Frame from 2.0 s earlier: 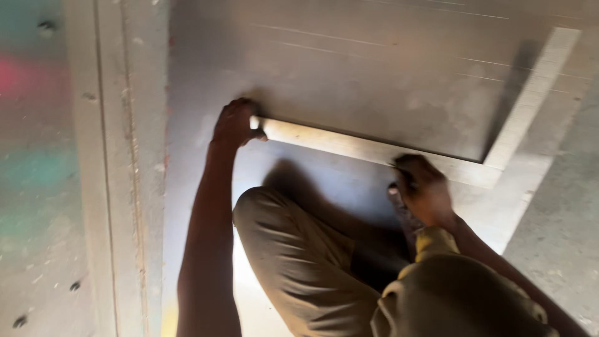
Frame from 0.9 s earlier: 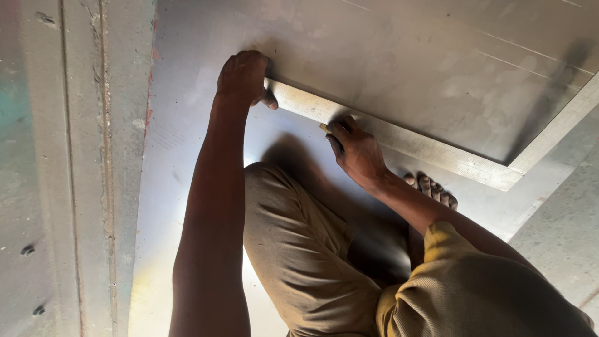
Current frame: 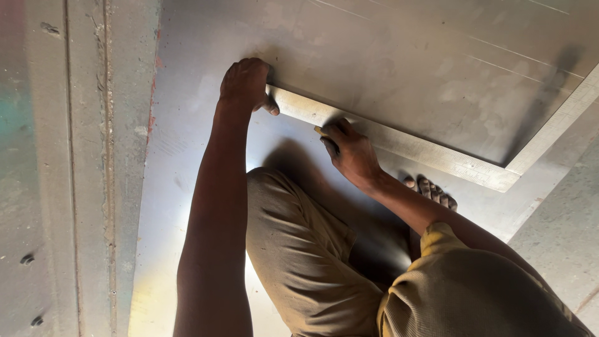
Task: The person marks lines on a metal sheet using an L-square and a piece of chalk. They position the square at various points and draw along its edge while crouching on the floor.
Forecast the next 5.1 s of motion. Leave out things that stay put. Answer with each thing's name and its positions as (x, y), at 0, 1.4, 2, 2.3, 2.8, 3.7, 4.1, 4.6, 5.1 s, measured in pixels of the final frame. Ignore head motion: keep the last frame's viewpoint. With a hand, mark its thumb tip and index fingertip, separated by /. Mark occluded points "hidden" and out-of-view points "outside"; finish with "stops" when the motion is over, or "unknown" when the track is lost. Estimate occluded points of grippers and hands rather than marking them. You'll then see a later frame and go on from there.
metal L-square: (407, 147) (467, 161) outside outside outside outside outside stops
small yellow chalk piece: (320, 131) outside outside outside (557, 236) (549, 245) (538, 239) stops
left hand: (271, 118)/(265, 80) (456, 169)/(428, 139) outside/(573, 124) outside/(578, 141) outside outside outside outside outside
right hand: (322, 143)/(320, 133) outside (563, 330)/(561, 311) (582, 266)/outside (528, 238)/(555, 235) (530, 240)/(551, 239) (521, 237)/(541, 235) (519, 235)/(534, 230) (516, 235)/(541, 234)

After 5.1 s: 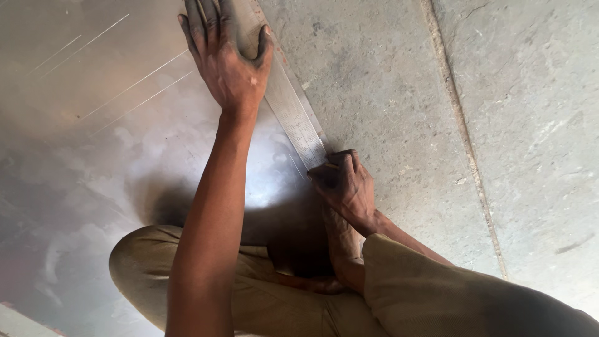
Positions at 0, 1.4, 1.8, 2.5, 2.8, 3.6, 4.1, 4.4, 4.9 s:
metal L-square: (247, 26) (239, 16) (235, 12) (235, 11) (237, 7) (228, 21) (222, 23) (226, 24) (233, 35)
small yellow chalk piece: (330, 166) (269, 28) (275, 30) (286, 33) (300, 81) (324, 160) (323, 168) stops
left hand: (266, 31)/outside (249, 19)/outside (251, 18)/outside (256, 25)/outside (249, 24)/outside (255, 39)/outside (258, 39)/(205, 3) (258, 37)/(208, 1) (258, 36)/(210, 2)
right hand: (312, 178)/(332, 157) (279, 32)/(270, 17) (339, 167)/(323, 142) (297, 38)/(280, 17) (285, 45)/(269, 29) (305, 186)/(323, 159) stops

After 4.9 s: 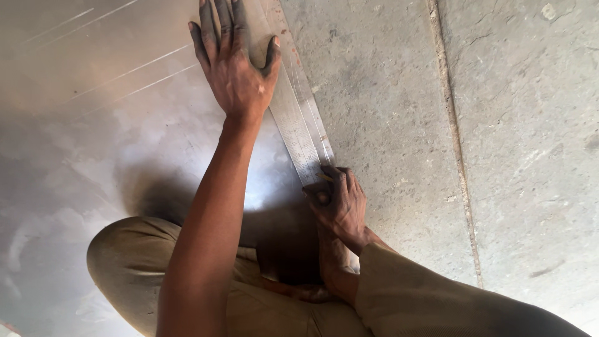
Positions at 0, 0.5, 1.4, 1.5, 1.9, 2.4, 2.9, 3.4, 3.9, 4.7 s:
metal L-square: (259, 33) (257, 26) (252, 30) (248, 25) (250, 28) (216, 20) stops
small yellow chalk piece: (325, 177) (325, 177) (331, 161) (332, 159) (335, 151) (335, 151) (335, 151) (335, 151) (335, 151) (326, 148)
smartphone in teal case: hidden hidden hidden hidden hidden hidden (216, 135) (240, 128) hidden hidden
left hand: (276, 38)/outside (276, 39)/outside (267, 38)/(231, 1) (268, 38)/(232, 0) (261, 59)/(232, 14) (220, 106)/(205, 79) (81, 113)/(183, 92) (147, 109)/(199, 89) outside (310, 280)/(316, 260)
right hand: (306, 194)/(326, 167) (307, 193)/(326, 166) (308, 73)/(290, 58) (323, 152)/(309, 120) (366, 159)/(380, 98) unknown

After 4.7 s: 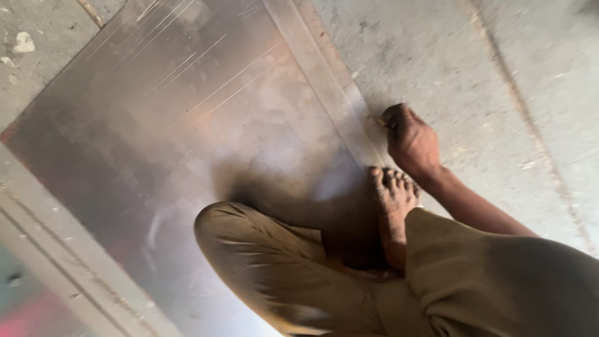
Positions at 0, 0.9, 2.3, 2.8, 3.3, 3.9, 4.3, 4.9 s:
metal L-square: (309, 64) (283, 51) (280, 61) (279, 57) (275, 56) (268, 49) stops
left hand: (371, 224)/(377, 212) (305, 71)/(268, 43) (309, 90)/(270, 60) (309, 90)/(269, 60) (309, 88)/(271, 59) stops
right hand: (391, 123)/(388, 114) (340, 174)/(358, 145) (337, 182)/(352, 156) stops

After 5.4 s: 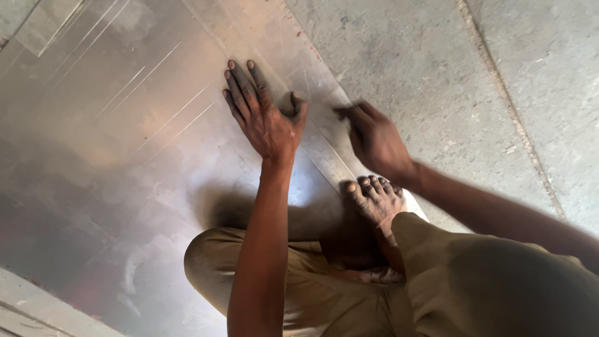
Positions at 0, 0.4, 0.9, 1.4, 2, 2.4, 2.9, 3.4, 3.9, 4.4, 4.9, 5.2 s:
metal L-square: (239, 56) (238, 53) (239, 50) (236, 50) (231, 58) (129, 133) (146, 111) (149, 110) (117, 202) (115, 195) (124, 194) (126, 192)
small yellow chalk piece: (343, 118) hidden hidden hidden hidden hidden hidden hidden hidden (234, 268) stops
left hand: (293, 96)/(247, 62) (282, 92)/(248, 63) (293, 90)/(247, 64) (279, 87)/(245, 61) (284, 89)/(237, 68) (106, 244)/(89, 258) (142, 281)/(126, 296) (150, 271)/(125, 290) (164, 217)/(122, 208) (170, 213)/(125, 203) (172, 214)/(132, 198) (173, 214)/(135, 197)
right hand: (349, 125)/(336, 108) (292, 58)/(279, 45) (367, 178)/(351, 169) (295, 71)/(282, 53) (365, 164)/(350, 150) (224, 109)/(186, 104) (186, 153)/(178, 114) (248, 225)/(244, 190) (225, 286)/(226, 255) (223, 286)/(229, 258) stops

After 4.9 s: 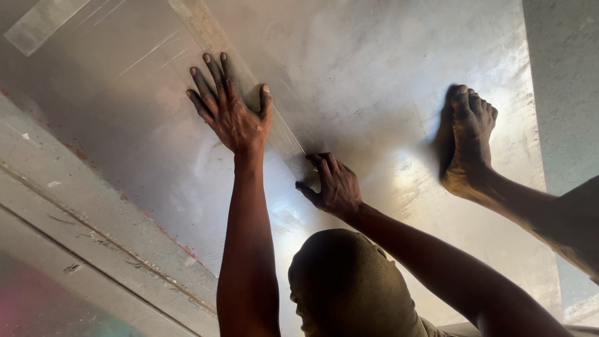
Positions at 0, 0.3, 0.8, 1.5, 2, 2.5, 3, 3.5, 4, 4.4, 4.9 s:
small yellow chalk piece: (314, 168) (314, 169) (314, 169) (315, 169) hidden hidden hidden (303, 171) (305, 173) (307, 174) (313, 154)
left hand: (266, 82)/(222, 55) (264, 84)/(224, 56) (264, 86)/(223, 57) (265, 85)/(224, 55) (253, 84)/(224, 56) (255, 81)/(226, 53) (258, 80)/(223, 50) (254, 87)/(212, 60) stops
right hand: (298, 187)/(310, 155) (298, 187)/(310, 155) (299, 187)/(310, 154) (299, 187)/(311, 155) (333, 150)/(324, 133) (251, 32)/(236, 13) (342, 178)/(322, 163) (293, 192)/(308, 161) (296, 191)/(310, 160) (296, 192)/(311, 161) (307, 163)/(311, 149)

